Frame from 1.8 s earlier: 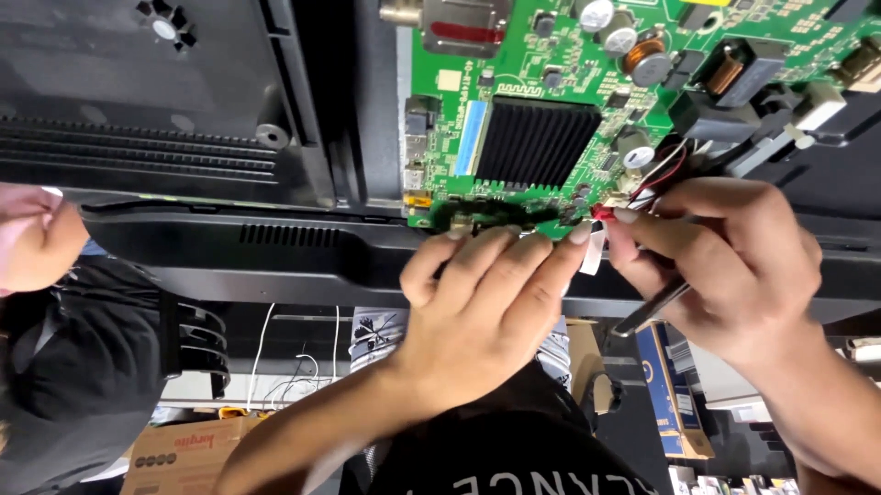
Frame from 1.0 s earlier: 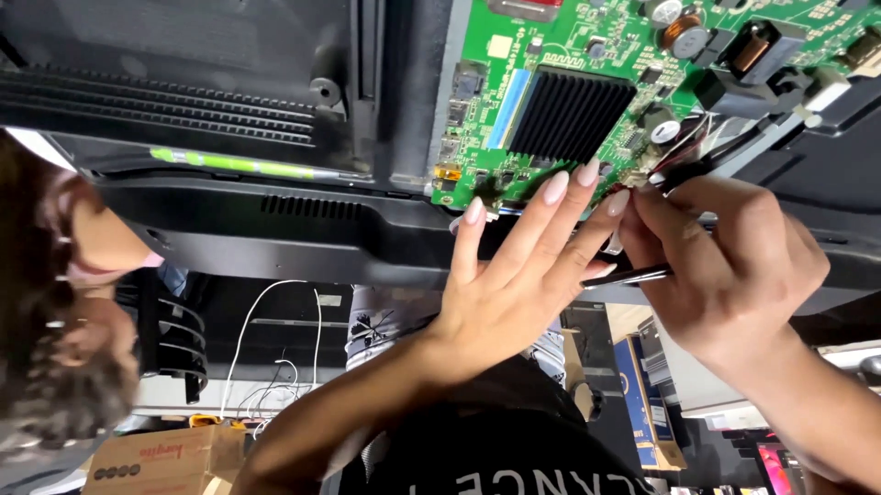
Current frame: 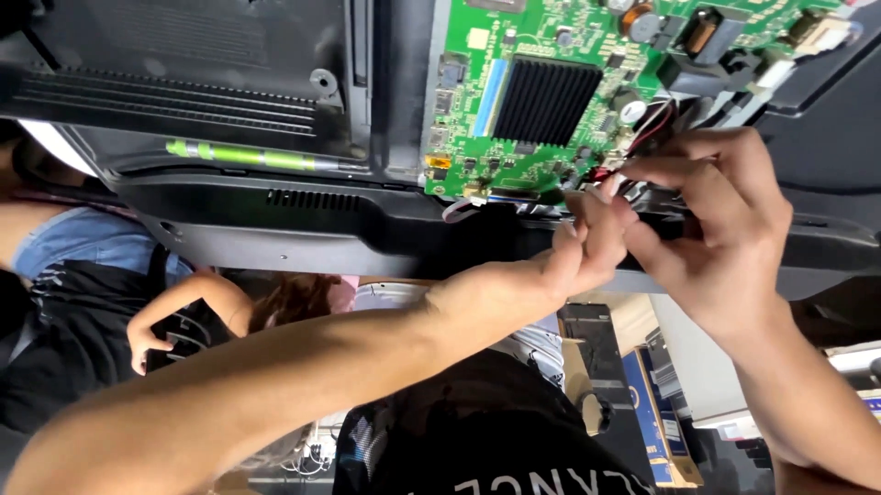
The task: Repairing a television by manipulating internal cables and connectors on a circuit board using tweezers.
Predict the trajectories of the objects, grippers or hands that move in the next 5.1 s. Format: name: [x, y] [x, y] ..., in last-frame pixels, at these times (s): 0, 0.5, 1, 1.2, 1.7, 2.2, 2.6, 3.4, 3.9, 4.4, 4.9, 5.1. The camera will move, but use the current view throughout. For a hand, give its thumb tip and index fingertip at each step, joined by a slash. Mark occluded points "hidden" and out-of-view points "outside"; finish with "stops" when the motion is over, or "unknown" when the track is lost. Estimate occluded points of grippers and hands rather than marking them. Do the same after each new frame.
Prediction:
metal tweezers: [631, 233] [630, 223] [645, 206] [708, 201] [727, 228] [879, 132] [870, 190] stops
cable with red connector: [603, 175] [608, 174] [611, 175] [621, 178] [645, 183] hidden hidden hidden hidden hidden hidden hidden
left hand: [597, 218]/[613, 175] [579, 293]/[606, 185] [572, 214]/[612, 178] [577, 193]/[549, 207] [604, 166]/[590, 181] [678, 177]/[623, 172] [650, 167]/[672, 188] [678, 145]/[664, 162] [699, 152]/[670, 161] [670, 133]/[648, 153] [666, 180]/[629, 160] [666, 198]/[664, 168]
right hand: [612, 205]/[631, 166] [624, 176]/[630, 171] [617, 205]/[632, 167] [639, 217]/[683, 153] [697, 221]/[713, 194] outside outside [562, 243]/[616, 187] [568, 249]/[616, 185] [580, 237]/[630, 176] [562, 245]/[613, 189] [567, 243]/[632, 191]

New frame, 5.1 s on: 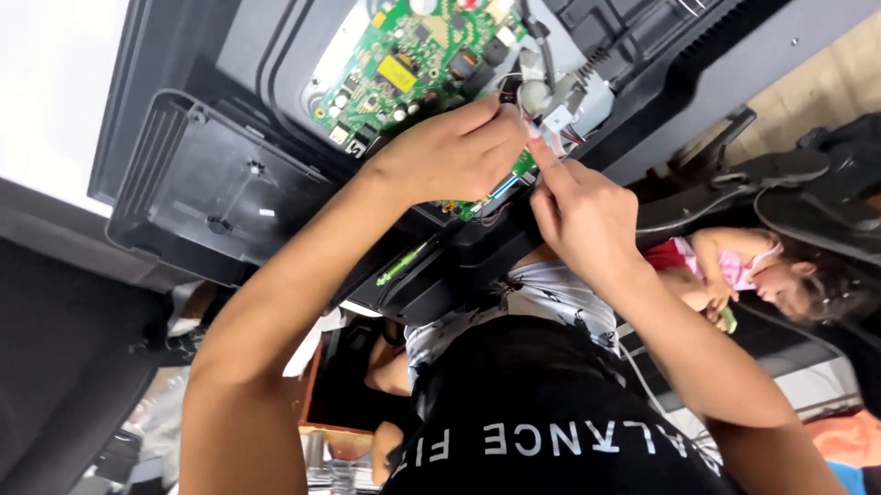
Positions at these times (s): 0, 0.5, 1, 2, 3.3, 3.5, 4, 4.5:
left hand: [514, 141]/[512, 124] [535, 134]/[520, 131] [533, 126]/[523, 124] [548, 94]/[537, 104] [540, 110]/[521, 128] [535, 123]/[524, 127] stops
right hand: [550, 183]/[534, 134] [547, 174]/[538, 133] [549, 175]/[535, 134] [555, 156]/[543, 139] [554, 174]/[539, 129] stops

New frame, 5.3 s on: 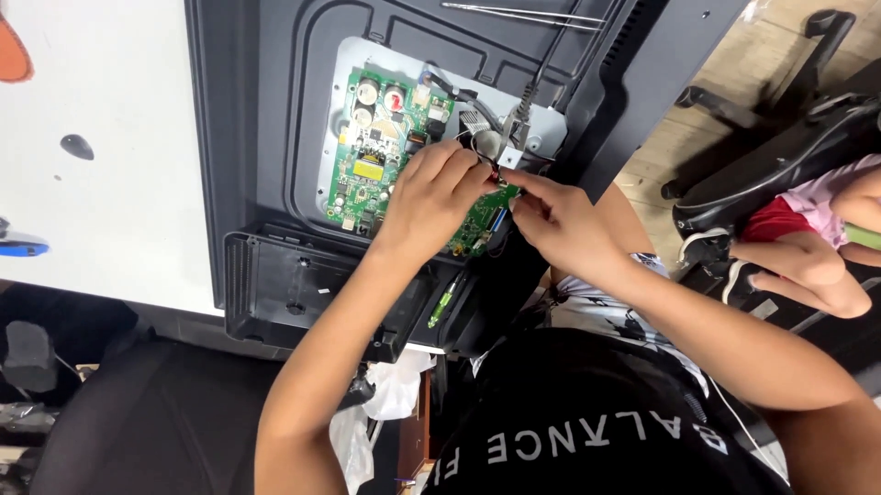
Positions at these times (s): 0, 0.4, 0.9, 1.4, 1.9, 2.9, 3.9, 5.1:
cable with red connector: [496, 173] [492, 176] [488, 181] [483, 185] [481, 187] [478, 190] [480, 195] [485, 187]
left hand: [499, 174]/[484, 172] [499, 169]/[485, 172] [501, 173]/[488, 173] [498, 226]/[483, 206] [514, 223]/[485, 198] [548, 187]/[493, 181] [517, 209]/[475, 201] [509, 215]/[484, 187]
right hand: [521, 204]/[502, 175] [513, 211]/[494, 178] [510, 210]/[492, 175] [485, 179]/[492, 171] [466, 188]/[489, 181] [478, 185]/[482, 180] [479, 191]/[482, 185] [481, 193]/[486, 178]

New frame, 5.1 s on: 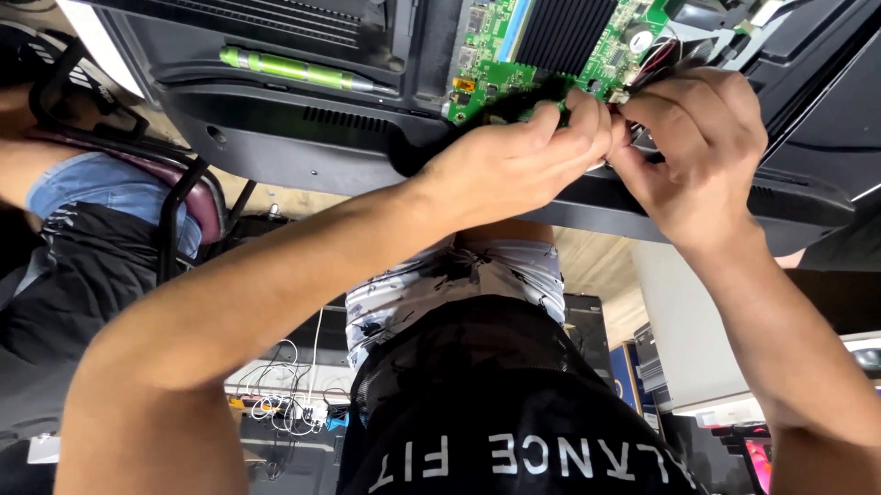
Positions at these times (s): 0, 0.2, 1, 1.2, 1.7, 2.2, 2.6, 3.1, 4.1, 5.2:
left hand: [576, 159]/[612, 110] [575, 142]/[597, 103] [573, 124]/[580, 131] [585, 126]/[591, 121] [583, 154]/[590, 145] [583, 163]/[601, 143] [591, 157]/[604, 146] [592, 156]/[605, 142] [589, 122]/[600, 157] [565, 127]/[604, 119]
right hand: [604, 109]/[627, 109] [596, 122]/[627, 107] [613, 113]/[629, 114] [617, 103]/[632, 110] [632, 104]/[646, 145] [625, 106]/[632, 129] [631, 126]/[627, 112] [628, 134]/[626, 112] [681, 123]/[641, 123] [627, 121]/[635, 119]

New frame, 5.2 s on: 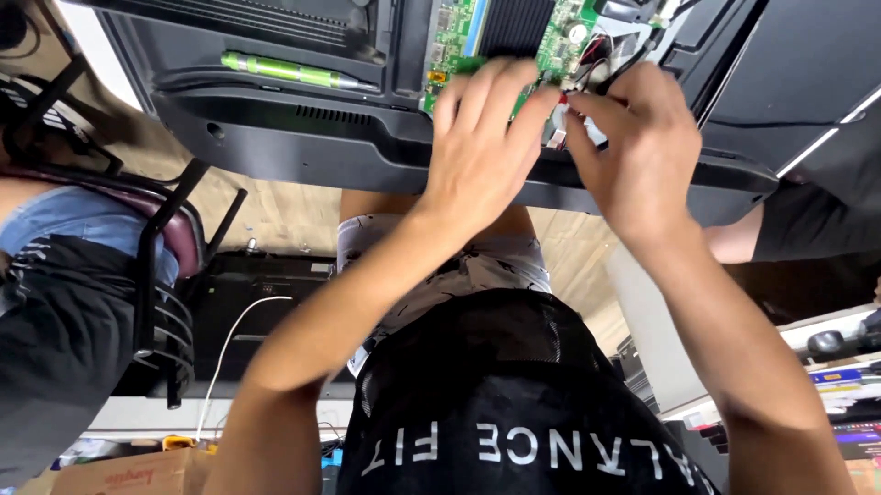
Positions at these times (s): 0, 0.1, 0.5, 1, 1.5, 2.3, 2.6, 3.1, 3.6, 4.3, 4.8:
cable with red connector: [563, 98] [557, 96] [554, 97] [548, 99] [538, 106] [548, 103] [552, 101] stops
left hand: [520, 105]/[550, 92] [517, 122]/[533, 115] [560, 170]/[564, 157] [609, 185]/[567, 103] [612, 187]/[568, 109] [620, 190]/[570, 112] [624, 189]/[573, 110] [620, 187]/[571, 112] [620, 188]/[569, 106] [622, 190]/[569, 107] [613, 177]/[576, 106]
right hand: [572, 101]/[578, 98] [576, 95]/[574, 101] [572, 99]/[573, 92] [592, 95]/[582, 105] [580, 107]/[572, 101] [583, 110]/[579, 107] [582, 109]/[583, 103] [588, 107]/[587, 102] [591, 107]/[585, 102] [588, 106]/[582, 101] [583, 109]/[572, 101]

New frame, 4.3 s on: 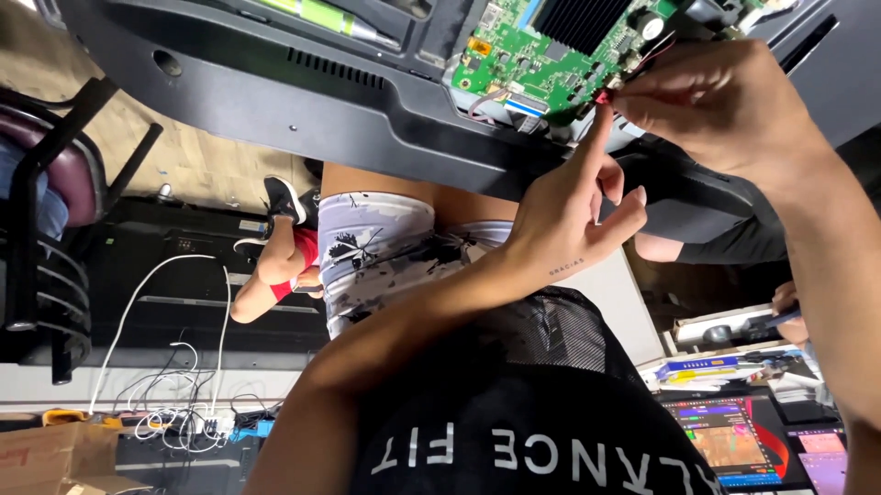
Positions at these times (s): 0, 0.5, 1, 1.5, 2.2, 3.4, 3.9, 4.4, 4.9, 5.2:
metal tweezers: [807, 45] [807, 45] [807, 45] [807, 45] [842, 51] [626, 208] [620, 215] [609, 214] stops
left hand: [638, 201]/[603, 103] [635, 188]/[609, 103] [644, 206]/[603, 107] [611, 194]/[603, 107] [552, 138]/[554, 149] [628, 106]/[637, 91] [654, 124]/[637, 105] [621, 118]/[621, 115] [630, 127]/[628, 116] [638, 135]/[630, 123]
right hand: [622, 105]/[615, 98] [617, 107]/[607, 96] [608, 111]/[601, 104] [628, 100]/[629, 139] [777, 118]/[785, 118] [621, 178]/[611, 187] [622, 190]/[612, 192] [621, 184]/[615, 194] [620, 192]/[616, 189] [625, 192]/[619, 187]

